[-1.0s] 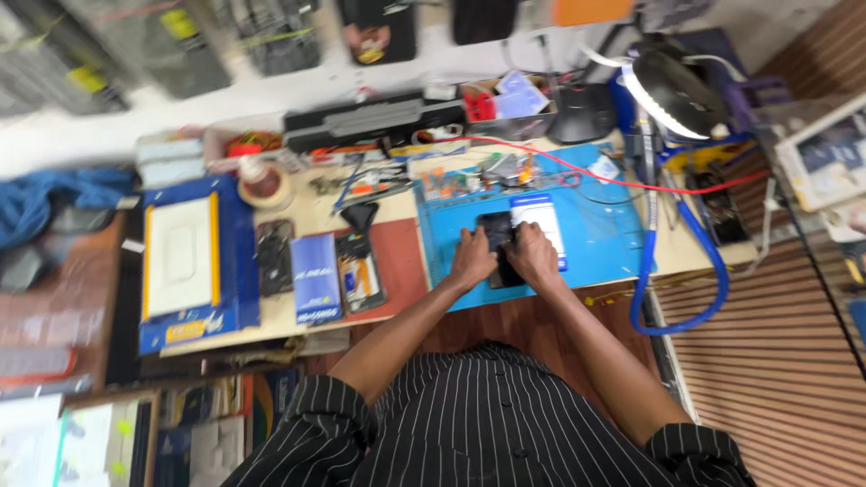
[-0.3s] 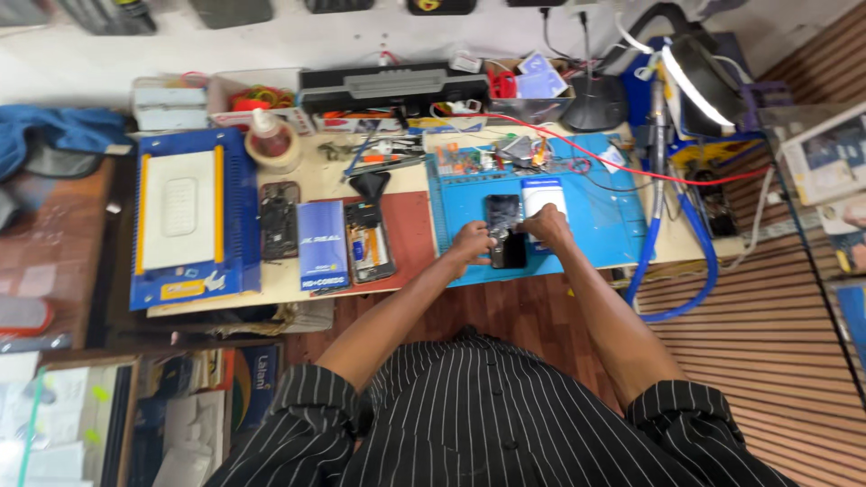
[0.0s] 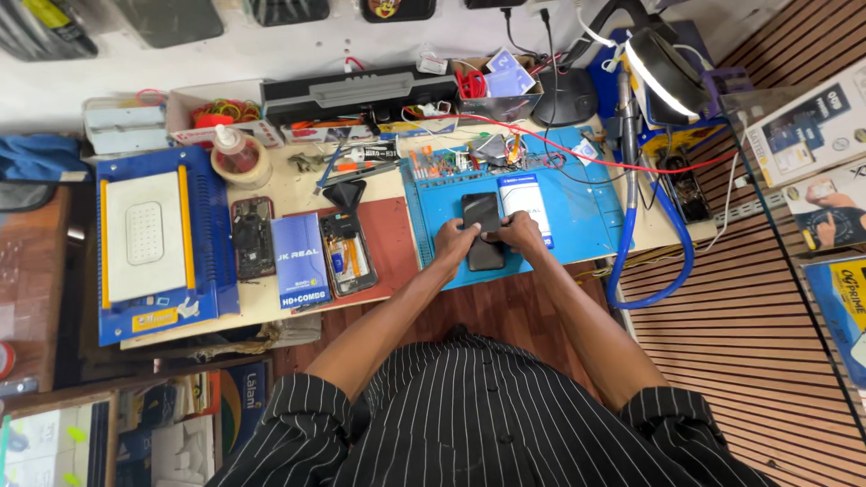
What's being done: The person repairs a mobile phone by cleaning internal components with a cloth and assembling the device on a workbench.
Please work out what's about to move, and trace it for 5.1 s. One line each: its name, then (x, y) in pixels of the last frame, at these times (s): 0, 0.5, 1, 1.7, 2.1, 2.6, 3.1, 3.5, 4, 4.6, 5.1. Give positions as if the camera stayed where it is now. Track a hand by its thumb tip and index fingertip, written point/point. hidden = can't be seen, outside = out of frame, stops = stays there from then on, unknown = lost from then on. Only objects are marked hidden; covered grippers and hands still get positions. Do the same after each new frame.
teal smartphone with black screen: (483, 231) (465, 233) (466, 229) (398, 207) (256, 242) (168, 233) (150, 230) (160, 226) (146, 230) stops
left hand: (478, 227)/(461, 222) (428, 202)/(471, 206) (437, 192)/(479, 206) (370, 196)/(371, 178) (227, 236)/(208, 209) (138, 244)/(135, 221) (139, 244)/(128, 215) (138, 245)/(129, 202) (170, 266)/(134, 223) (179, 269)/(121, 217) (174, 268)/(124, 217)
right hand: (483, 237)/(505, 229) (475, 231)/(486, 215) (485, 221)/(484, 221) (391, 233)/(403, 210) (245, 246)/(252, 230) (170, 245)/(196, 220) (167, 250)/(174, 220) (153, 345)/(137, 284) (185, 335)/(164, 289) (183, 341)/(165, 292) (161, 349)/(164, 284)

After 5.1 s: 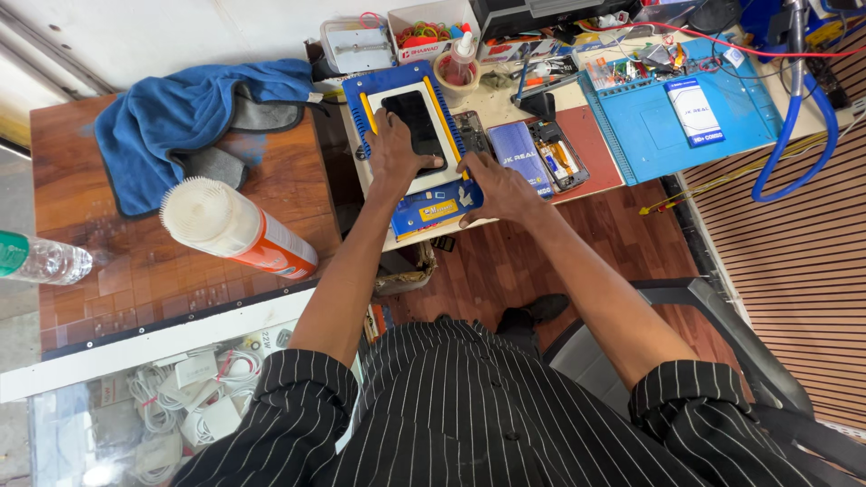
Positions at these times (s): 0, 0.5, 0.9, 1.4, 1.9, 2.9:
left hand: (440, 165)/(393, 120) (438, 161)/(395, 117) (427, 155)/(386, 106) (424, 152)/(390, 103) (425, 151)/(391, 105) (410, 144)/(391, 116)
right hand: (460, 227)/(464, 169) (430, 184)/(443, 137) (410, 181)/(439, 149) (408, 177)/(440, 145) (409, 175)/(442, 145) (422, 177)/(440, 131)

